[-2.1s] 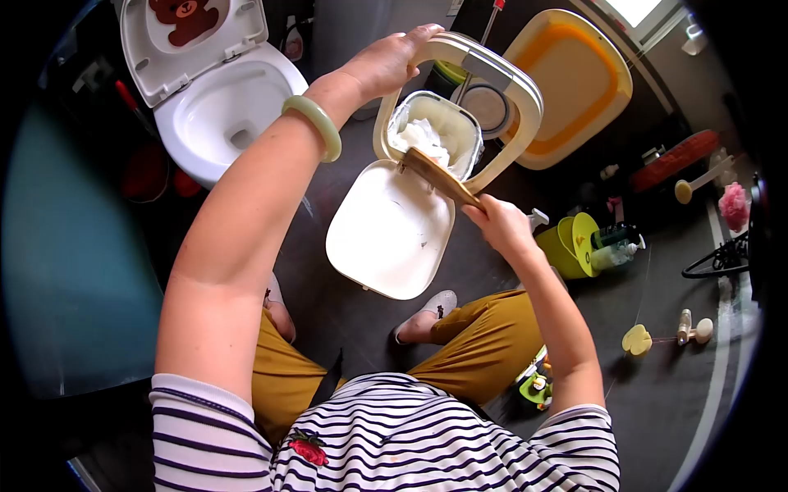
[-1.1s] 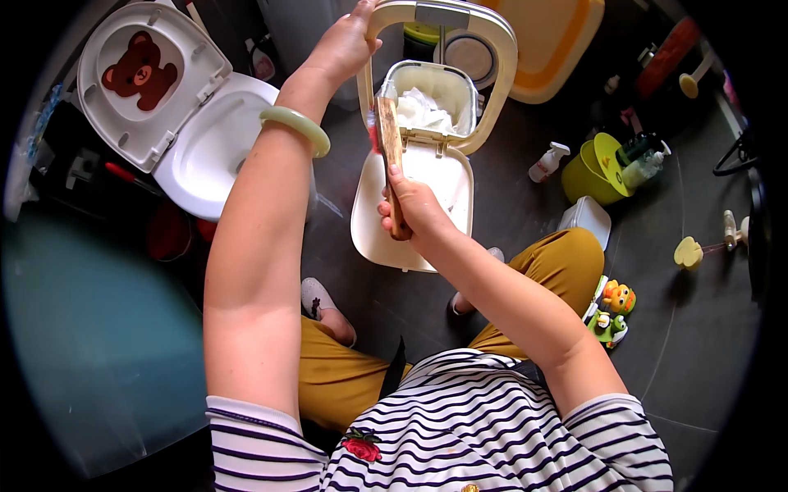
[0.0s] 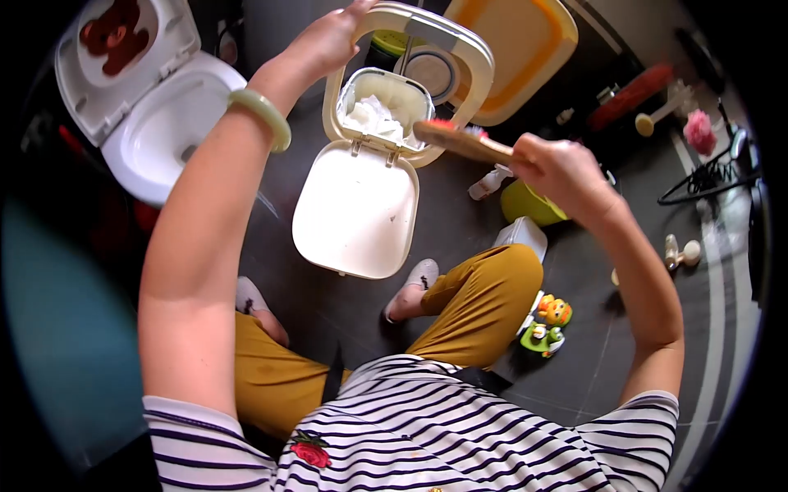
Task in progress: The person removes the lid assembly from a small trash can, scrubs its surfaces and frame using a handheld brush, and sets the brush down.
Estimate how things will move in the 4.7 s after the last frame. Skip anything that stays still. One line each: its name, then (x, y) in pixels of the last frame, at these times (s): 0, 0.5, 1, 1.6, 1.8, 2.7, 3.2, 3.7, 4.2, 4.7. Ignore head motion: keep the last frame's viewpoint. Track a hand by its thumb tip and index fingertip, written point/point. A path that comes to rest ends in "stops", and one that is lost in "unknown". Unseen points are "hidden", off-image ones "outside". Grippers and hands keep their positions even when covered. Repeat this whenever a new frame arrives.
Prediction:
wooden scrub brush with red and white bristles: (478, 145) (473, 84) (446, 123) (476, 80) (460, 91) (489, 66) (484, 85) (497, 94) (467, 131) (463, 112)
left hand: (365, 10)/outside outside outside outside/(348, 1) outside/(346, 2) outside/(350, 7) outside/(350, 6) outside/(349, 11) outside/(348, 9) (343, 9)/outside
right hand: (509, 148)/(517, 142) (490, 46)/(496, 36) (459, 101)/(465, 92) (487, 54)/(502, 49) (471, 66)/(483, 53) (504, 42)/(511, 35) (506, 63)/(511, 51) (518, 80)/(527, 70) (487, 147)/(503, 152) (454, 137)/(458, 136)

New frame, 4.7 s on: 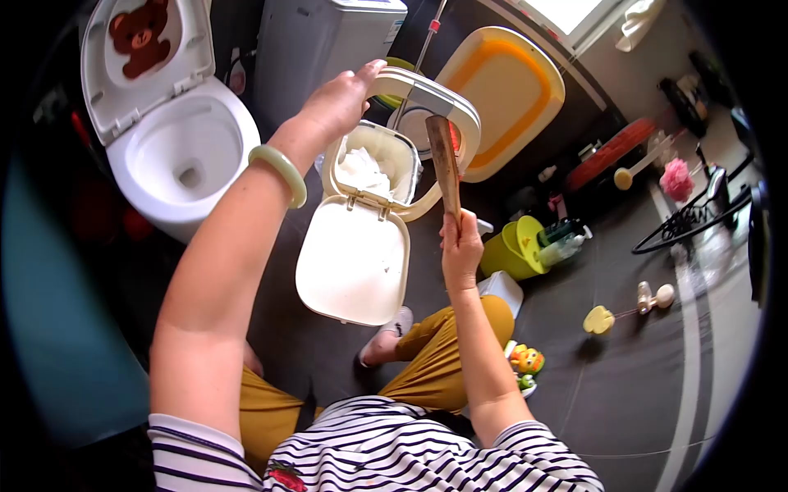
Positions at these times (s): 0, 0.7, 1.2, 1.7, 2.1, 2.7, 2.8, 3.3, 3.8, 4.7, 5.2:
white hinged trash can lid with frame: (366, 207) (367, 208) (366, 204) (371, 209) (367, 211) (352, 214) (351, 214) (387, 208) (426, 197) (455, 200) (459, 199)
wooden scrub brush with red and white bristles: (447, 175) (443, 185) (429, 202) (456, 219) (472, 215) (418, 197) (418, 194) (432, 165) (544, 173) (477, 146) (472, 147)
left hand: (350, 70)/(370, 48) (363, 86)/(383, 46) (371, 77)/(373, 51) (368, 78)/(373, 44) (360, 92)/(352, 58) (330, 169)/(310, 149) (330, 170)/(313, 153) (358, 182)/(336, 157) (410, 193)/(392, 174) (478, 85)/(468, 69) (481, 88)/(471, 75)
right hand: (437, 198)/(441, 196) (454, 213)/(456, 209) (439, 208)/(418, 214) (474, 235)/(459, 243) (488, 233)/(468, 236) (411, 185)/(404, 190) (410, 182)/(403, 186) (426, 162)/(420, 166) (547, 163)/(535, 164) (490, 135)/(475, 125) (479, 132)/(474, 121)

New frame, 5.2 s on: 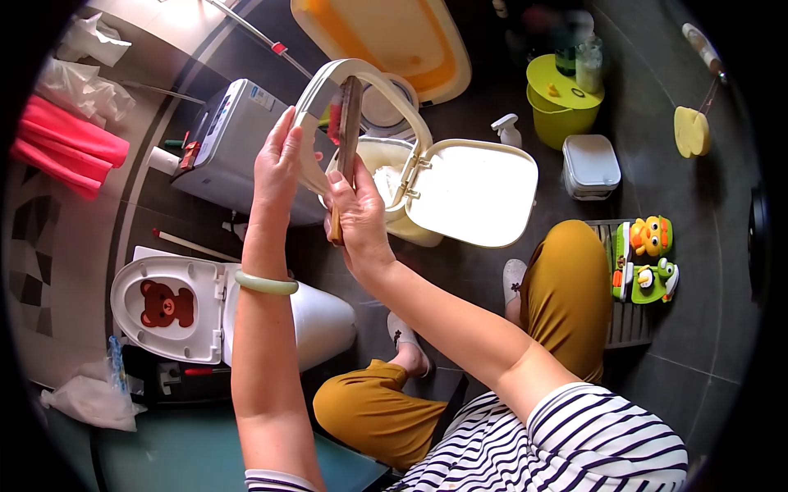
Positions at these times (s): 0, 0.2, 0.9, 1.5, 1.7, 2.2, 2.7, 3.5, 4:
white hinged trash can lid with frame: (416, 178) (418, 176) (419, 173) (417, 172) (417, 172) (418, 159) (418, 159) (420, 163) (428, 167)
wooden scrub brush with red and white bristles: (346, 154) (338, 180) (376, 157) (341, 165) (337, 196) (351, 182) (358, 180) (387, 157) (435, 204)
left hand: (289, 103)/(286, 90) (285, 106)/(278, 92) (266, 117)/(273, 107) (269, 126)/(274, 116) (267, 129)/(273, 119) (268, 118)/(273, 109) (268, 120)/(274, 110) (278, 114)/(285, 104) (276, 123)/(307, 111)
right hand: (323, 148)/(324, 128) (317, 195)/(322, 159) (363, 163)/(364, 138) (331, 173)/(334, 144) (331, 216)/(339, 177) (351, 188)/(347, 158) (364, 192)/(349, 161) (409, 160)/(387, 135) (444, 235)/(453, 199)

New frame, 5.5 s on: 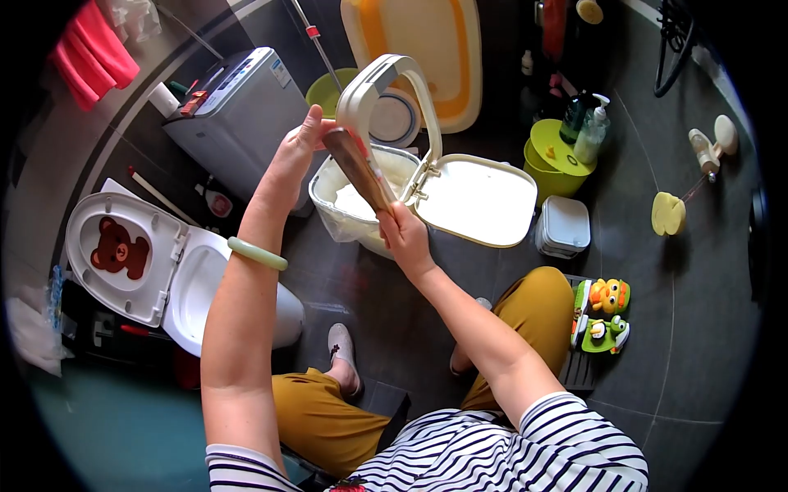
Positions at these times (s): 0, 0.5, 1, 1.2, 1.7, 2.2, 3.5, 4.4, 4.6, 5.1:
wooden scrub brush with red and white bristles: (363, 178) (385, 225) (390, 239) (361, 198) (398, 252) (384, 205) (371, 172) (426, 52) (374, 86) (425, 62)
left hand: (306, 85)/(340, 109) (303, 86)/(336, 108) (307, 85)/(335, 108) (310, 83)/(338, 108) (310, 86)/(334, 109) (296, 92)/(342, 110) (290, 97)/(348, 112) (369, 109)/(344, 102) (357, 107)/(336, 100) (344, 114)/(325, 105)
right hand: (370, 193)/(374, 202) (387, 228)/(389, 234) (390, 239)/(391, 247) (369, 207)/(370, 214) (397, 257)/(397, 266) (373, 229)/(374, 238) (357, 179)/(352, 193) (426, 46)/(418, 24) (387, 83)/(368, 50) (423, 54)/(419, 39)

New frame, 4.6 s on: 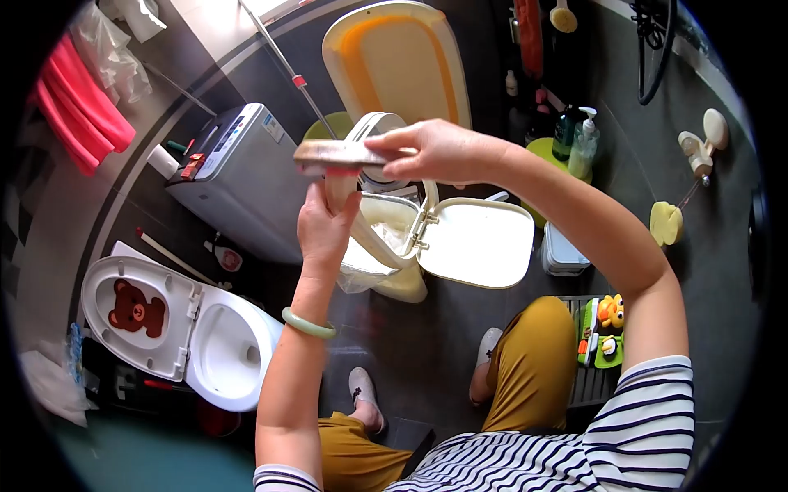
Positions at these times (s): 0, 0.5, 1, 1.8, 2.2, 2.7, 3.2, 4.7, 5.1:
white hinged trash can lid with frame: (424, 232) (422, 229) (422, 227) (421, 231) (421, 233) (419, 231) (420, 230) (407, 240) (412, 237)
wooden scrub brush with red and white bristles: (359, 154) (409, 112) (406, 123) (453, 140) (416, 131) (417, 142) (426, 137) (437, 238) (435, 251)
left hand: (347, 172)/(327, 165) (336, 180)/(317, 171) (326, 177)/(310, 170) (323, 173)/(307, 167) (335, 170)/(316, 159) (346, 171)/(325, 157) (345, 172)/(326, 155) (378, 201)/(352, 194) (390, 203)/(362, 196)
right hand: (371, 150)/(349, 116) (405, 106)/(400, 87) (413, 110)/(403, 113) (455, 137)/(458, 137) (442, 106)/(420, 99) (436, 134)/(429, 118) (436, 130)/(424, 114) (413, 231)/(433, 203) (415, 244)/(428, 217)

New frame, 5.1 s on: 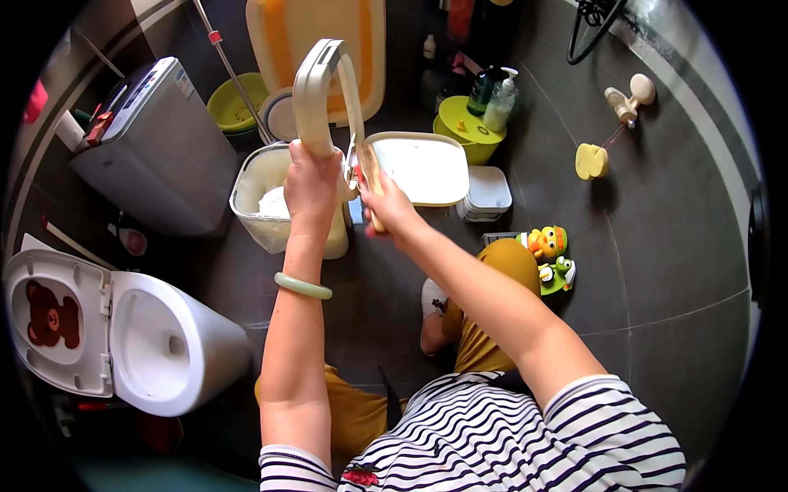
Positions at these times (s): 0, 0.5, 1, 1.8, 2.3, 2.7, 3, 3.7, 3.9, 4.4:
wooden scrub brush with red and white bristles: (372, 184) (399, 172) (421, 182) (360, 164) (369, 186) (369, 181) (436, 164) (435, 152) (455, 134) (454, 157)
left hand: (329, 131)/(298, 126) (325, 131)/(294, 125) (298, 159)/(277, 154) (332, 151)/(311, 147) (329, 150)/(308, 145) (330, 150)/(304, 143) (338, 148)/(313, 137) (337, 151)/(311, 144) (348, 176)/(335, 184) (399, 163)/(394, 155)
right hand: (352, 178)/(360, 152) (383, 171)/(393, 146) (410, 176)/(417, 150) (345, 156)/(360, 130) (362, 185)/(374, 157) (360, 182)/(371, 150) (418, 153)/(426, 132) (420, 142)/(428, 123) (446, 128)/(449, 109) (446, 155)/(450, 134)

